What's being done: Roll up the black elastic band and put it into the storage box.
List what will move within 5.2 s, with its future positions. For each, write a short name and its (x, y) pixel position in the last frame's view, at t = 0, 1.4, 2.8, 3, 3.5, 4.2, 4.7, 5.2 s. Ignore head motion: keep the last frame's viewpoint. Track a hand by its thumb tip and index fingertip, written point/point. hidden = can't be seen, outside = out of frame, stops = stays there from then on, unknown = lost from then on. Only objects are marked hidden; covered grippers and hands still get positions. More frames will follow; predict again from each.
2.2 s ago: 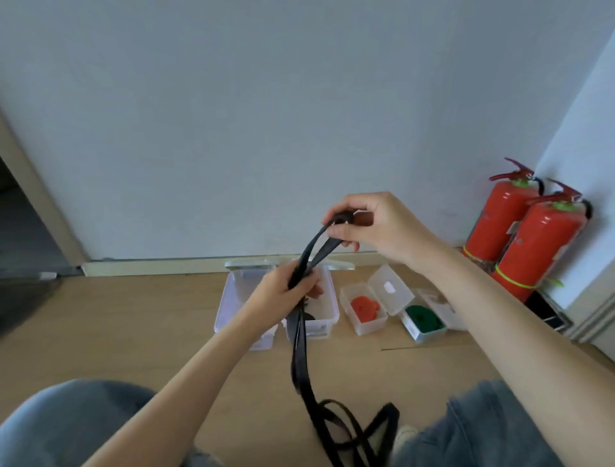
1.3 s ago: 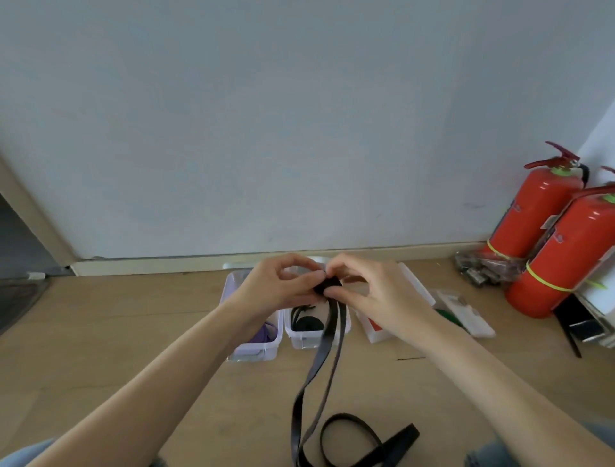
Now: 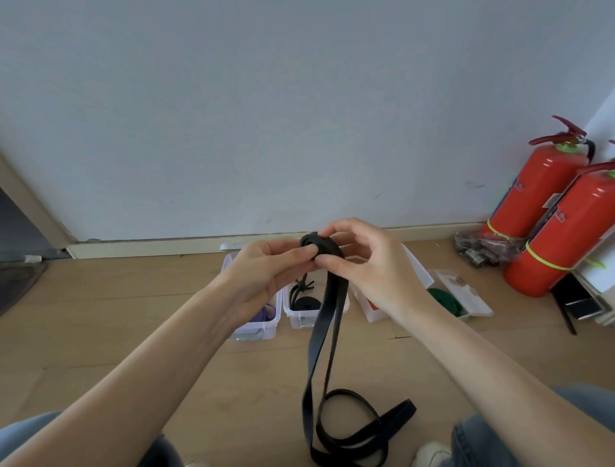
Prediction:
wide black elastic band: (324, 250) (315, 238) (307, 207) (316, 229) (295, 215) (315, 249) (290, 219) (315, 251)
left hand: (315, 252)/(326, 247) (311, 237)/(314, 237) (295, 211)/(297, 210) (319, 244)/(314, 234) (290, 214)/(290, 206) (305, 253)/(303, 238) (285, 213)/(290, 214) (308, 256)/(313, 244)
right hand: (314, 259)/(317, 238) (316, 245)/(330, 233) (316, 238)/(329, 227) (331, 234)/(336, 222) (316, 247)/(332, 224) (326, 242)/(323, 220) (322, 257)/(331, 237) (338, 251)/(326, 223)

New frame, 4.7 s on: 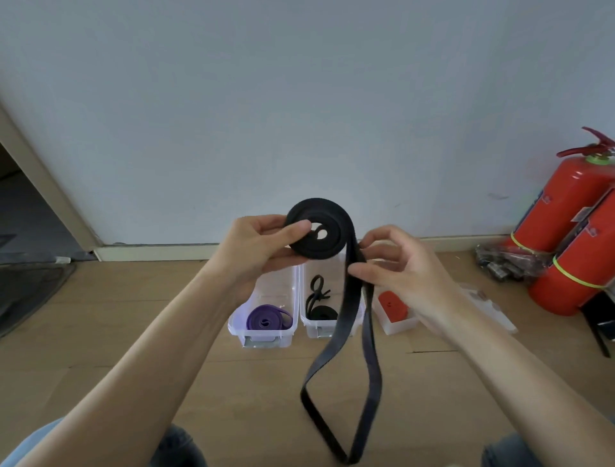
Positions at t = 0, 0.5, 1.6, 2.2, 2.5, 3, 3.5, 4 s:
wide black elastic band: (318, 229) (342, 262) (337, 265) (324, 243) (329, 268) (313, 268) (313, 267) (316, 252)
left hand: (313, 223)/(317, 225) (336, 267)/(340, 254) (336, 230)/(335, 249) (303, 207)/(310, 228) (332, 232)/(337, 229) (333, 235)/(326, 241) (331, 223)/(325, 240) (314, 205)/(318, 224)
right hand: (351, 268)/(358, 249) (365, 263)/(354, 234) (350, 262)/(361, 250) (342, 250)/(349, 248) (344, 264)/(343, 240) (358, 256)/(347, 256) (353, 259)/(348, 253) (326, 267)/(338, 222)

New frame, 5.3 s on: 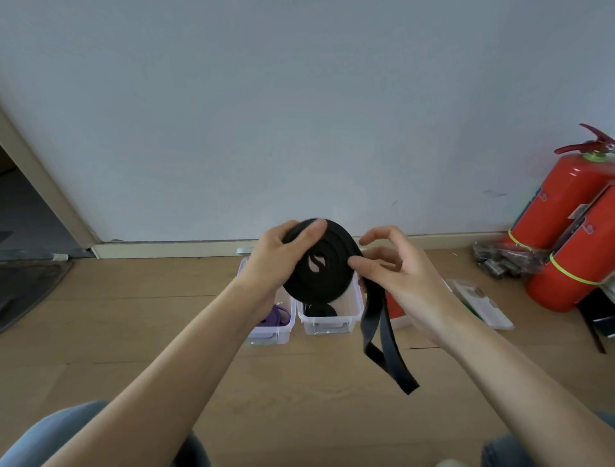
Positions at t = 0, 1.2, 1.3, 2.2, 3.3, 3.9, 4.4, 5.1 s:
wide black elastic band: (320, 262) (333, 260) (338, 271) (268, 249) (317, 259) (323, 264) (343, 291) (346, 285)
left hand: (324, 220)/(326, 231) (313, 226)/(315, 235) (326, 229)/(322, 234) (250, 216)/(255, 215) (317, 208)/(312, 196) (309, 210)/(307, 211) (340, 234)/(337, 236) (317, 245)/(330, 246)
right hand: (347, 258)/(354, 243) (354, 256)/(358, 233) (357, 253)/(349, 230) (366, 281)/(354, 256) (348, 248)/(347, 236) (338, 259)/(343, 233) (357, 261)/(332, 241) (322, 325)/(354, 253)

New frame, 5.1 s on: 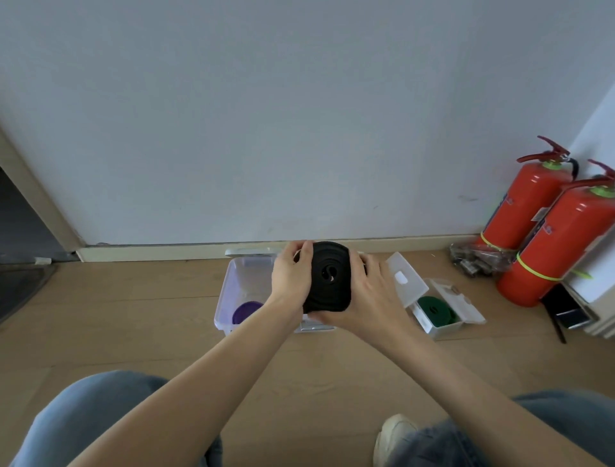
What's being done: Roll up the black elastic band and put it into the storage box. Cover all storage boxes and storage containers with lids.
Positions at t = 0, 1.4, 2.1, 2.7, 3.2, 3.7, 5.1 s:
wide black elastic band: (328, 276) (305, 305) stops
large clear storage box with purple band: (244, 292) (244, 292) (244, 292) (244, 292) (244, 292) (229, 341) (239, 302)
white lid with grey handle, labelled purple (紫色): (251, 252) (251, 252) (260, 219) (226, 241) (230, 268) (209, 275) (222, 285)
left hand: (302, 241)/(313, 242) (287, 302)/(285, 285) (233, 267)/(235, 260) (217, 264)/(219, 261) (223, 304)/(219, 293) (207, 315)/(200, 303) (240, 295)/(234, 275)
right hand: (306, 312)/(335, 248) (316, 311)/(315, 287) (280, 244)/(281, 246) (260, 283)/(271, 255) (260, 326)/(278, 295) (244, 284)/(247, 265) (229, 271)/(242, 258)

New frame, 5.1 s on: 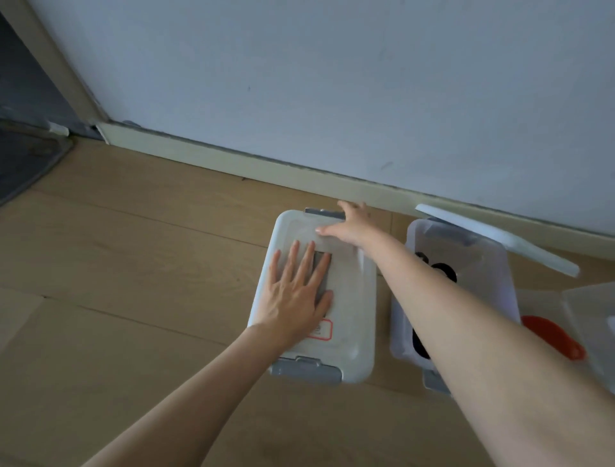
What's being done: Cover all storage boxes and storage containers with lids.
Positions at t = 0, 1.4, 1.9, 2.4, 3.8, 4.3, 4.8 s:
large clear storage box for black bands: (459, 281) (459, 281) (459, 281) (459, 281) (459, 281) (432, 358) (330, 278)
white lid with grey handle, labelled purple (紫色): (317, 292) (328, 277) stops
white lid with grey handle, labelled black (黑色): (498, 239) (489, 235) (453, 285) (438, 299) (428, 318) (429, 328) (343, 236)
left hand: (329, 284)/(325, 243) (498, 222)/(486, 218) (437, 296)/(417, 274) (413, 315)/(410, 274) (440, 295)/(438, 255) (432, 332)/(409, 293) (337, 257)/(317, 215)
right hand: (313, 227)/(335, 204) (537, 249)/(534, 246) (518, 318)/(524, 305) (502, 337)/(510, 309) (441, 254)/(451, 235) (488, 355)/(503, 322) (424, 287)/(440, 231)

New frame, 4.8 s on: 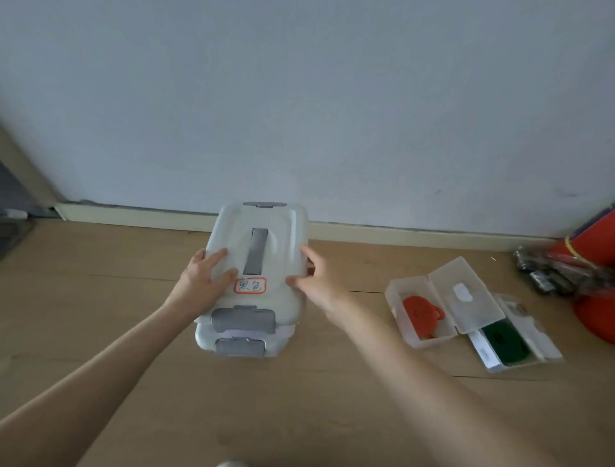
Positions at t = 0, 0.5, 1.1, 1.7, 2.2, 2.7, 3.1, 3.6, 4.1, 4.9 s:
large clear storage box for black bands: (254, 294) (235, 277) stops
white lid with grey handle, labelled black (黑色): (256, 260) (242, 255) stops
small hinged clear container with red band: (421, 312) (421, 312) (420, 309) (393, 324) (391, 323) (384, 324) (381, 318) (372, 319) (366, 319) (366, 319)
small hinged clear container with green band: (504, 344) (504, 344) (504, 344) (504, 344) (504, 344) (504, 344) (495, 330) (453, 350) (422, 359) (431, 355)
left hand: (234, 269)/(222, 246) (291, 288)/(299, 269) (414, 318)/(400, 294) (377, 316)/(383, 324) (374, 311)/(369, 311) (369, 328)/(363, 324) (400, 338)/(404, 312) (401, 345)/(402, 322) (419, 365)/(409, 343) (405, 343)/(408, 349)
right hand: (287, 277)/(299, 243) (343, 290)/(340, 283) (458, 301)/(472, 274) (378, 352)/(386, 320) (374, 352)/(384, 321) (416, 338)/(422, 321) (464, 349)/(465, 335) (432, 372)/(425, 341) (454, 383)/(473, 373) (421, 399)/(427, 363)

